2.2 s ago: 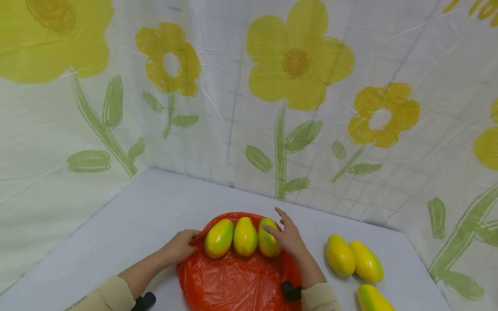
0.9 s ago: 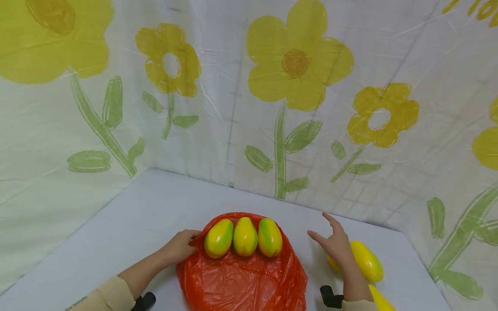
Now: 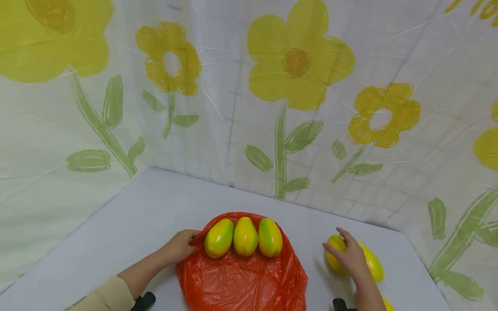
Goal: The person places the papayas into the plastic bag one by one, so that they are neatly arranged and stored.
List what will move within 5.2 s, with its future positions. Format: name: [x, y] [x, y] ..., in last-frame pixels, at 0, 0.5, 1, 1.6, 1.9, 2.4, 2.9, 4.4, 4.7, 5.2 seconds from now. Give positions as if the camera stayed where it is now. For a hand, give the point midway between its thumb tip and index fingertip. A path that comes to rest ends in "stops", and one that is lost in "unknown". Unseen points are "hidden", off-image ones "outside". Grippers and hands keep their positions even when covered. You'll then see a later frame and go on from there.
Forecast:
yellow-green papaya: [336, 254] [324, 251] [324, 251] [323, 251] [322, 251] [324, 251] [325, 244] [267, 248] [248, 249] [217, 265]
right hand: [327, 236] [315, 242] [316, 242] [316, 242] [316, 242] [319, 238] [322, 232] [266, 234] [246, 237] [217, 249]

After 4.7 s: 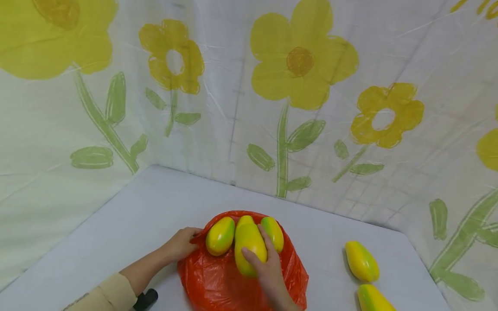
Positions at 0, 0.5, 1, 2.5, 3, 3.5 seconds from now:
yellow-green papaya: [250, 247] [219, 263] [207, 273] [205, 276] stops
right hand: [248, 235] [218, 247] [209, 258] [204, 266] [216, 260] [253, 259]

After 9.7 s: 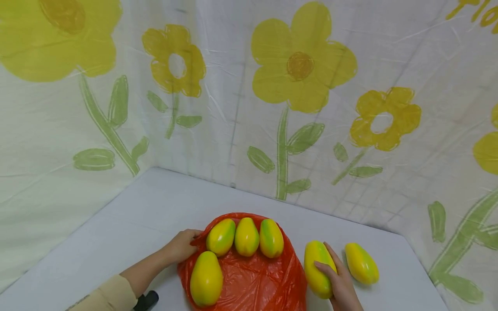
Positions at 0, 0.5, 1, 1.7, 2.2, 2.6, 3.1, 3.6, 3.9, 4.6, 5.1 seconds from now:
yellow-green papaya: [320, 270] [298, 264] [278, 260] [256, 262] [243, 276] [240, 282] stops
right hand: [317, 251] [297, 244] [276, 242] [255, 244] [243, 258] [239, 264] [236, 266] [244, 263] [255, 262] [282, 252] [310, 244]

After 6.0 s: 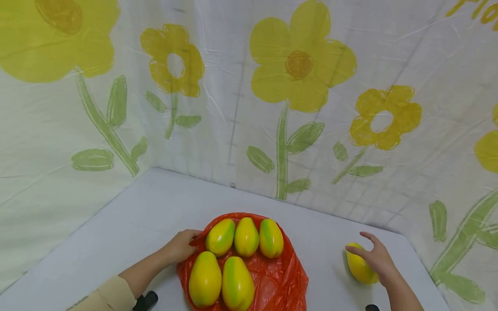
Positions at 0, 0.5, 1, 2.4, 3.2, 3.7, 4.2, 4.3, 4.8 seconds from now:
yellow-green papaya: [361, 263] [360, 262] [359, 262] [356, 253] [335, 256] [318, 265] [301, 272] [298, 273] hidden
right hand: [351, 239] [350, 247] [349, 252] [348, 243] [326, 245] [308, 251] [294, 257] [290, 258] unknown

